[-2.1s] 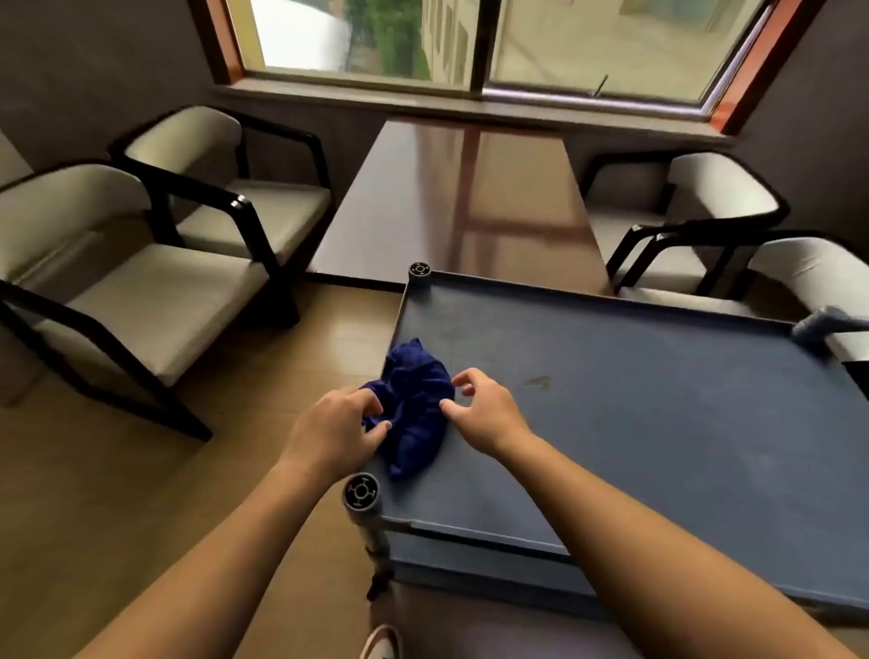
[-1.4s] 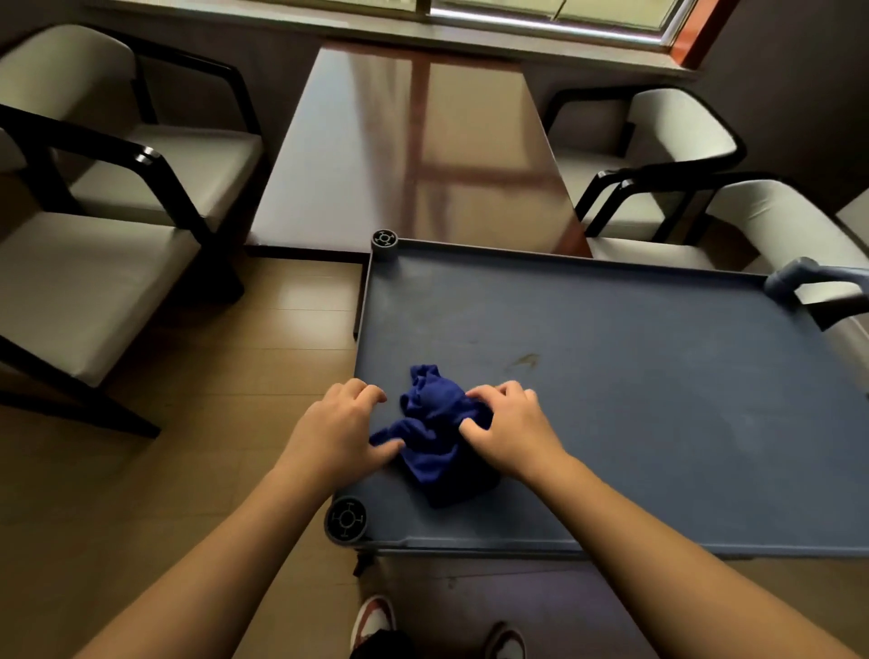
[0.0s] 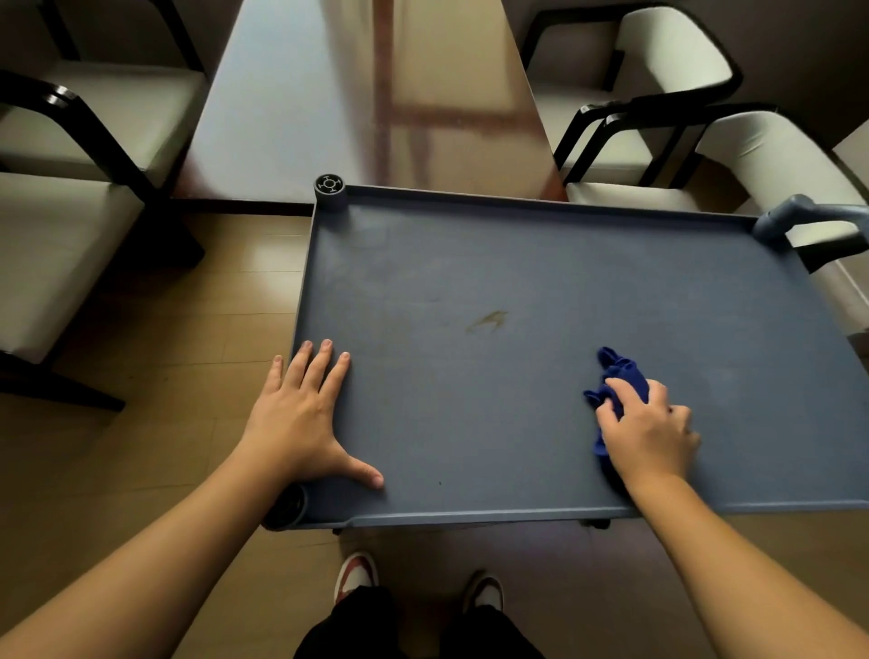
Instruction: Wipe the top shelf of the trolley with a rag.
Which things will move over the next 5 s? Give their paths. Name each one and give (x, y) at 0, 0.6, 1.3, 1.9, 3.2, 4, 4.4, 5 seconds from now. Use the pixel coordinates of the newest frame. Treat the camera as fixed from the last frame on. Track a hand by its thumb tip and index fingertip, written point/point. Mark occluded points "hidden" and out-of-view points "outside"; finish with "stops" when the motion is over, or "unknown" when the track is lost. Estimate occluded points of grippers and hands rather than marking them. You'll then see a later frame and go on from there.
blue rag: (622, 408) (440, 301) (487, 311) (602, 342) (426, 240) (621, 272) (585, 287) (401, 423)
left hand: (387, 474)/(342, 343) (419, 414)/(354, 295) (416, 413)/(353, 295) (418, 410)/(353, 292) (425, 401)/(368, 289) (430, 401)/(375, 288) (432, 406)/(380, 295) (405, 523)/(339, 384)
right hand: (610, 406)/(619, 387) (421, 308)/(426, 284) (480, 315)/(486, 312) (601, 315)/(601, 305) (408, 248)/(410, 241) (607, 282)/(609, 272) (571, 266)/(571, 255) (371, 435)/(379, 396)

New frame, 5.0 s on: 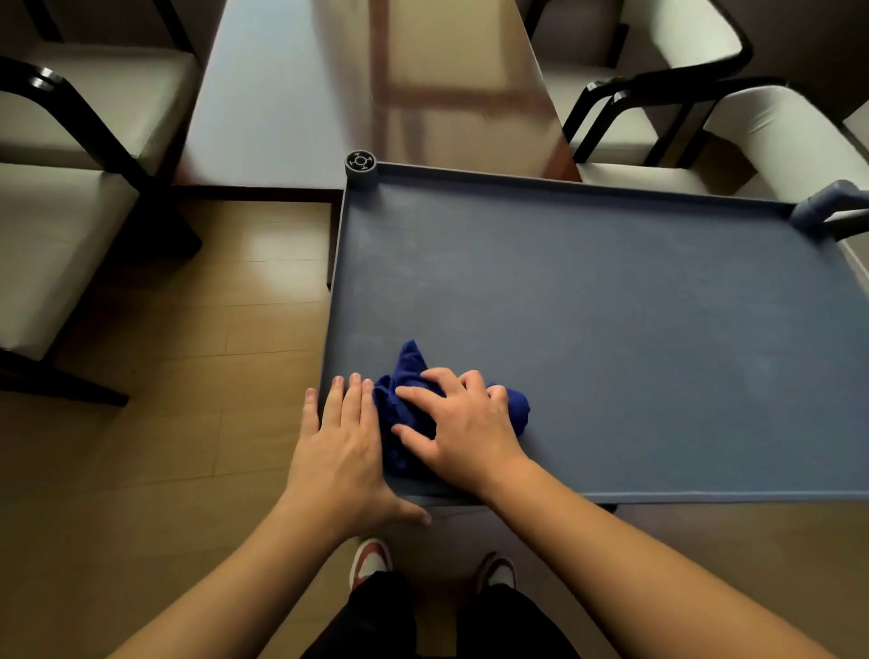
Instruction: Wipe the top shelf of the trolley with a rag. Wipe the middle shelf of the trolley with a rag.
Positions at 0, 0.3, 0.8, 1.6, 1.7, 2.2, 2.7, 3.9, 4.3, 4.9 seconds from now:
blue rag: (429, 413) (435, 446) (549, 466) (692, 530) (647, 580) (494, 550) (437, 466) (506, 429) (561, 439) (480, 415)
left hand: (439, 513)/(363, 374) (438, 506)/(372, 376) (449, 515)/(399, 384) (420, 520)/(376, 451) (413, 544)/(377, 494) (447, 520)/(425, 457) (441, 491)/(397, 410) (442, 481)/(395, 404) (441, 467)/(394, 402) (447, 452)/(389, 384)
right hand: (400, 425)/(404, 386) (431, 459)/(418, 430) (564, 481)/(550, 456) (701, 530)/(703, 508) (667, 578)/(668, 552) (503, 525)/(500, 517) (426, 453)/(431, 422) (498, 434)/(499, 416) (556, 440)/(562, 424) (481, 394)/(484, 377)

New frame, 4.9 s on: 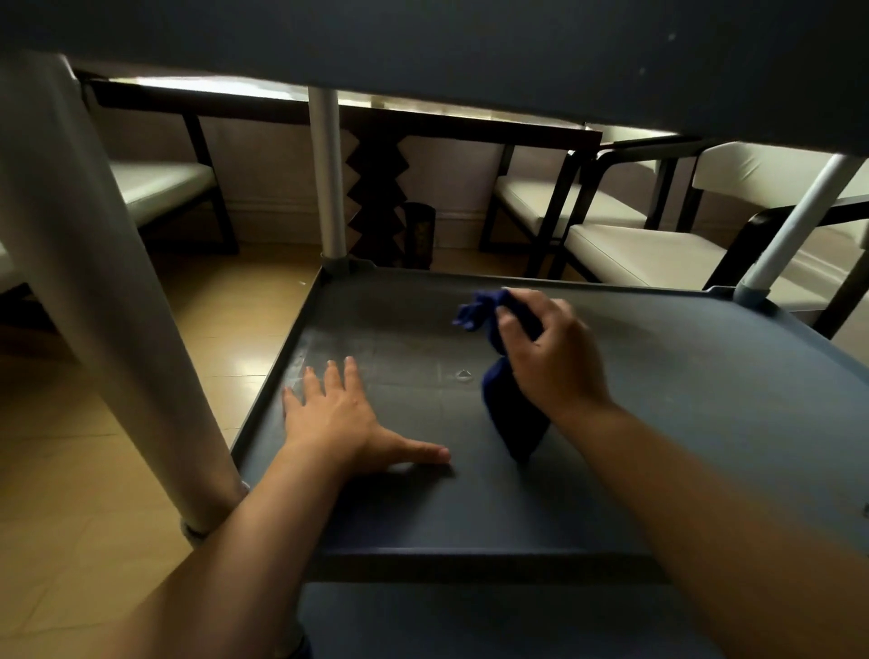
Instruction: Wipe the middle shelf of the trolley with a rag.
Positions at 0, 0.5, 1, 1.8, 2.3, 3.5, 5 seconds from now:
blue rag: (508, 370) (430, 367) (463, 362) (633, 402) (486, 334) (551, 334) outside
left hand: (447, 446)/(346, 355) (440, 443)/(343, 360) (442, 444)/(344, 359) (444, 437)/(347, 361) (446, 435)/(364, 357) (448, 436)/(370, 354) outside
right hand: (504, 310)/(506, 292) (382, 361)/(387, 337) (451, 362)/(447, 348) (612, 367)/(609, 355) (458, 285)/(462, 267) (554, 331)/(550, 324) outside/(437, 657)

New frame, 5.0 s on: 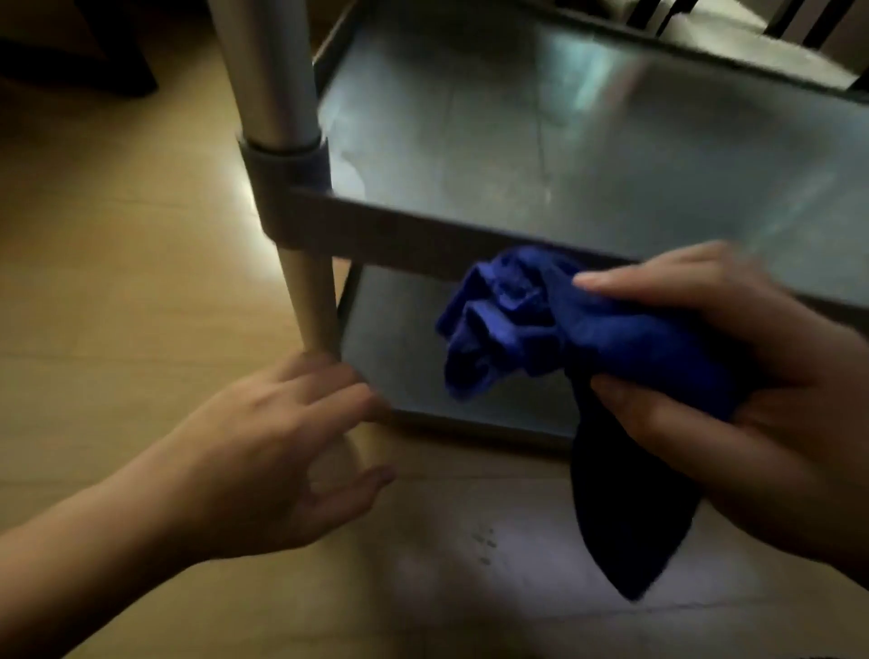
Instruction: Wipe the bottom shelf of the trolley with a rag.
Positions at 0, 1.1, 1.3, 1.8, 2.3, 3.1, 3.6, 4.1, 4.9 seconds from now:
blue rag: (611, 374) (430, 345) (436, 344) (528, 356) (610, 384) (446, 307) (434, 284) (604, 337) (510, 289)
left hand: (392, 468)/(390, 415) (441, 396)/(400, 312) (442, 398)/(400, 313) (444, 405)/(401, 313) (444, 405)/(401, 314) (450, 373)/(394, 293) stops
right hand: (600, 380)/(581, 291) (410, 347)/(421, 315) (414, 347)/(422, 326) (522, 357)/(527, 352) (602, 377)/(618, 365) (441, 268)/(449, 250) (429, 293)/(430, 282) (595, 323)/(603, 319) (496, 252)/(509, 237)

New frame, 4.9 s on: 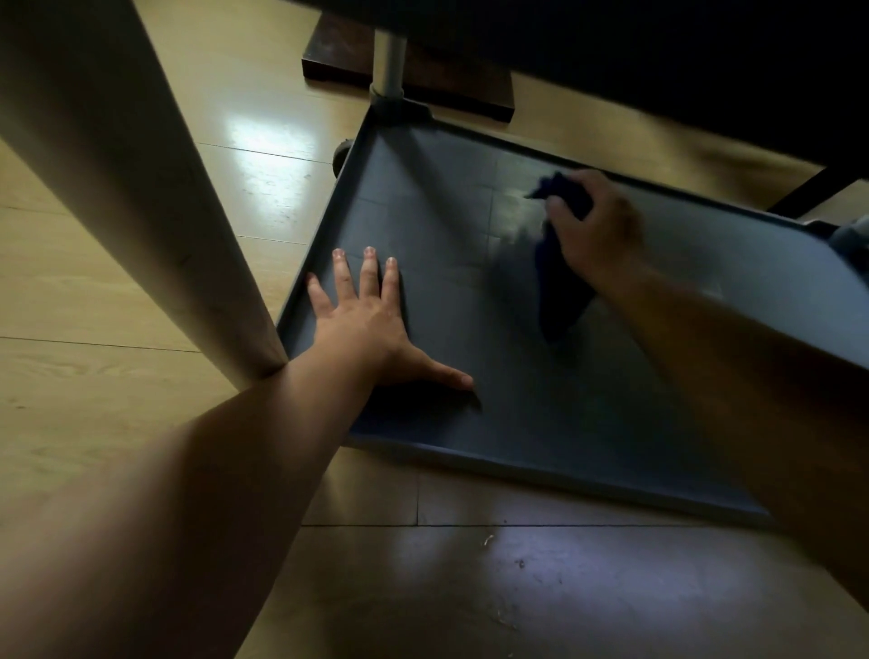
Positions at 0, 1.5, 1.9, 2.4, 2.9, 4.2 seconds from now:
blue rag: (559, 255) (604, 418) (660, 435) (607, 440) (431, 436) hidden
left hand: (473, 376)/(388, 253) (460, 402)/(388, 259) (459, 402)/(410, 267) (540, 459)/(497, 353) (408, 357)/(409, 341) unknown
right hand: (545, 196)/(565, 176) (633, 469)/(604, 436) (683, 432)/(679, 378) (578, 420)/(573, 385) (480, 370)/(449, 357) unknown

